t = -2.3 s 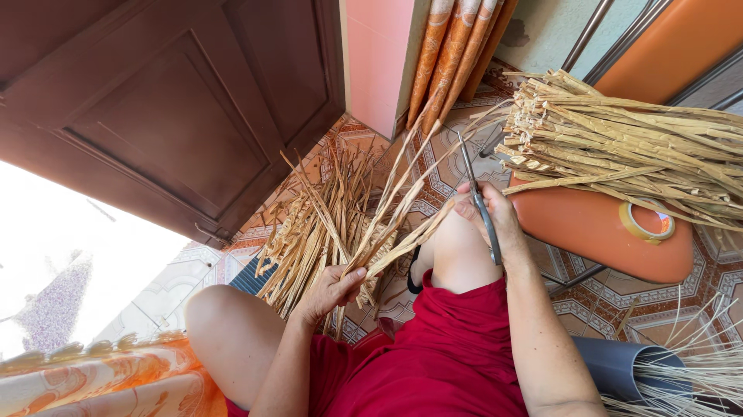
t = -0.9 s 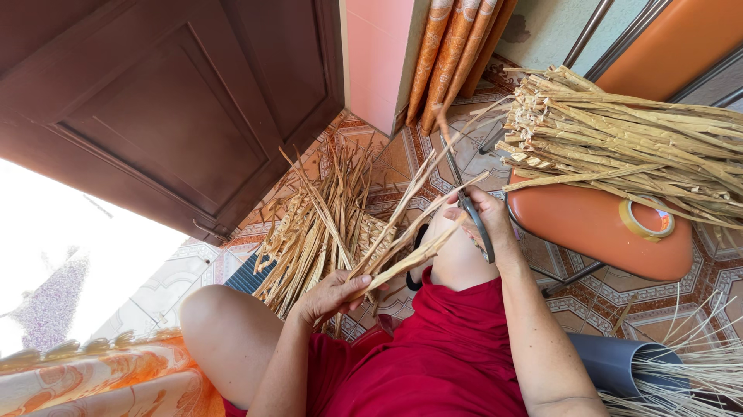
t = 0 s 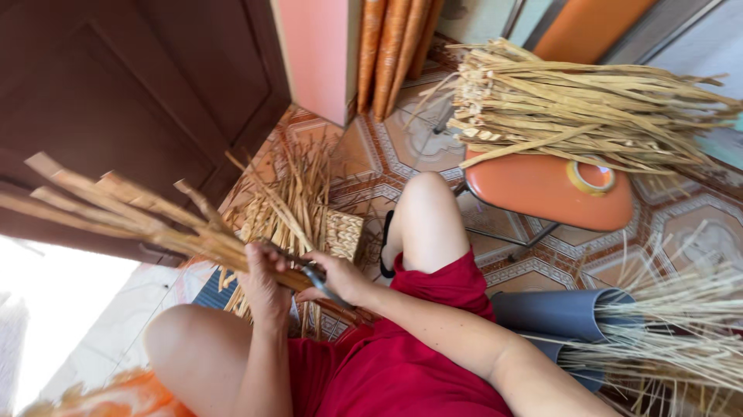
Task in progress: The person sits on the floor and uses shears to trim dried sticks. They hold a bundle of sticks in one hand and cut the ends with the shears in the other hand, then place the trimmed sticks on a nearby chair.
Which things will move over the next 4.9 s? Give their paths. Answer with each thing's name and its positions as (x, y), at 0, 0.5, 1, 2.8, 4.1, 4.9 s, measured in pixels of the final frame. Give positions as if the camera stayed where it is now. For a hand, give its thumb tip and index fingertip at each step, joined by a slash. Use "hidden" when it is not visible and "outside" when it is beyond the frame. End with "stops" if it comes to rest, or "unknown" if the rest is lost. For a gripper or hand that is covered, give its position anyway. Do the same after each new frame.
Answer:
dark metal shears: (309, 273) (304, 267) (396, 204) (605, 85) (500, 107) (342, 164)
bundle of dried sticks: (209, 237) (207, 232) (387, 141) hidden hidden hidden
left hand: (251, 246)/(264, 252) (253, 243)/(263, 244) (335, 254)/(329, 230) (246, 241)/(248, 237) (260, 246)/(260, 242) (323, 256)/(302, 263)
right hand: (300, 301)/(304, 262) (297, 295)/(301, 263) (376, 194)/(376, 182) (637, 59)/(633, 58) (491, 75)/(493, 67) (335, 176)/(337, 172)

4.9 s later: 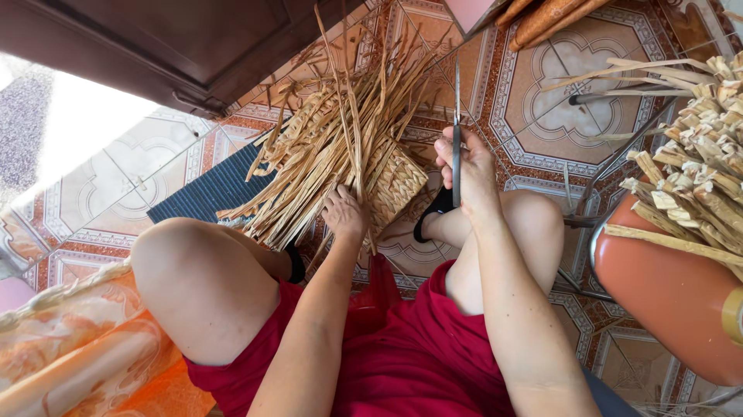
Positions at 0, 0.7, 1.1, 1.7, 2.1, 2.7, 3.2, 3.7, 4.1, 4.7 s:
dark metal shears: (456, 130) (451, 128) (454, 129) (460, 125) (457, 125) (463, 128) (444, 134) (374, 205) (380, 245) (434, 216)
bundle of dried sticks: (352, 139) (376, 133) (338, 121) (362, 113) (364, 133) (329, 111) (309, 122) (273, 169) (232, 165) (254, 189)
left hand: (364, 196)/(339, 190) (367, 198)/(358, 187) (362, 161)/(364, 160) (342, 195)/(332, 193) (335, 202)/(328, 194) (361, 161)/(361, 166) (380, 156)/(385, 152) (358, 200)/(367, 189) (268, 179)/(284, 169) (281, 213)/(311, 207)
right hand: (440, 143)/(444, 133) (435, 142)/(439, 129) (437, 139)/(441, 128) (442, 136)/(445, 125) (442, 136)/(446, 124) (446, 136)/(449, 123) (429, 152)/(432, 134) (365, 240)/(380, 201) (363, 262)/(373, 219) (412, 230)/(422, 202)

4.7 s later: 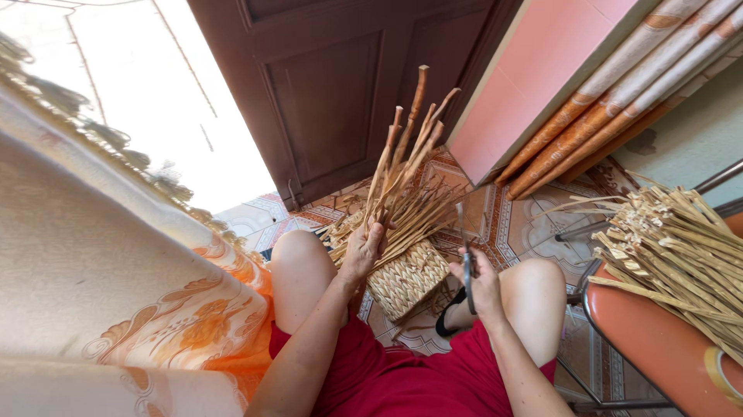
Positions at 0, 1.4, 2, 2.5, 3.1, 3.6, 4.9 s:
dark metal shears: (467, 261) (511, 283) (489, 280) (478, 268) (509, 276) (495, 266) (468, 288)
bundle of dried sticks: (385, 191) (432, 232) (436, 235) (441, 248) (439, 241) (438, 249) (422, 223)
left hand: (380, 223)/(393, 229) (413, 254)/(407, 266) (414, 257)/(411, 263) (420, 268)/(416, 269) (415, 262)/(408, 264) (418, 269)/(415, 272) (402, 245)/(417, 260)
right hand: (451, 268)/(459, 252) (489, 299)/(510, 270) (475, 295)/(492, 268) (466, 285)/(485, 261) (483, 287)/(500, 269) (473, 278)/(487, 263) (452, 299)/(455, 289)

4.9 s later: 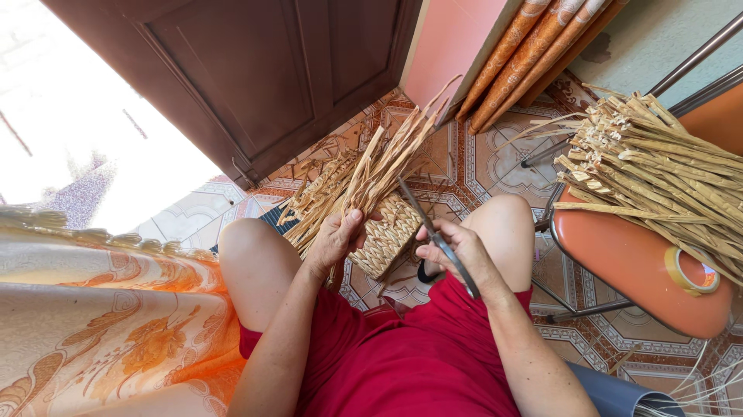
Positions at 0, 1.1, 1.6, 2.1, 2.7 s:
dark metal shears: (434, 235) (436, 231) (458, 218) (466, 196) (475, 200)
bundle of dried sticks: (374, 180) (390, 194) (381, 182) (393, 198) (397, 201)
left hand: (358, 209)/(379, 219) (371, 222)/(377, 235) (358, 213)/(381, 225) (368, 226)/(385, 246) (372, 226)/(387, 246)
right hand: (420, 251)/(422, 239) (416, 236)/(417, 236) (438, 228)/(440, 222) (444, 202)/(447, 195) (455, 206)/(458, 194)

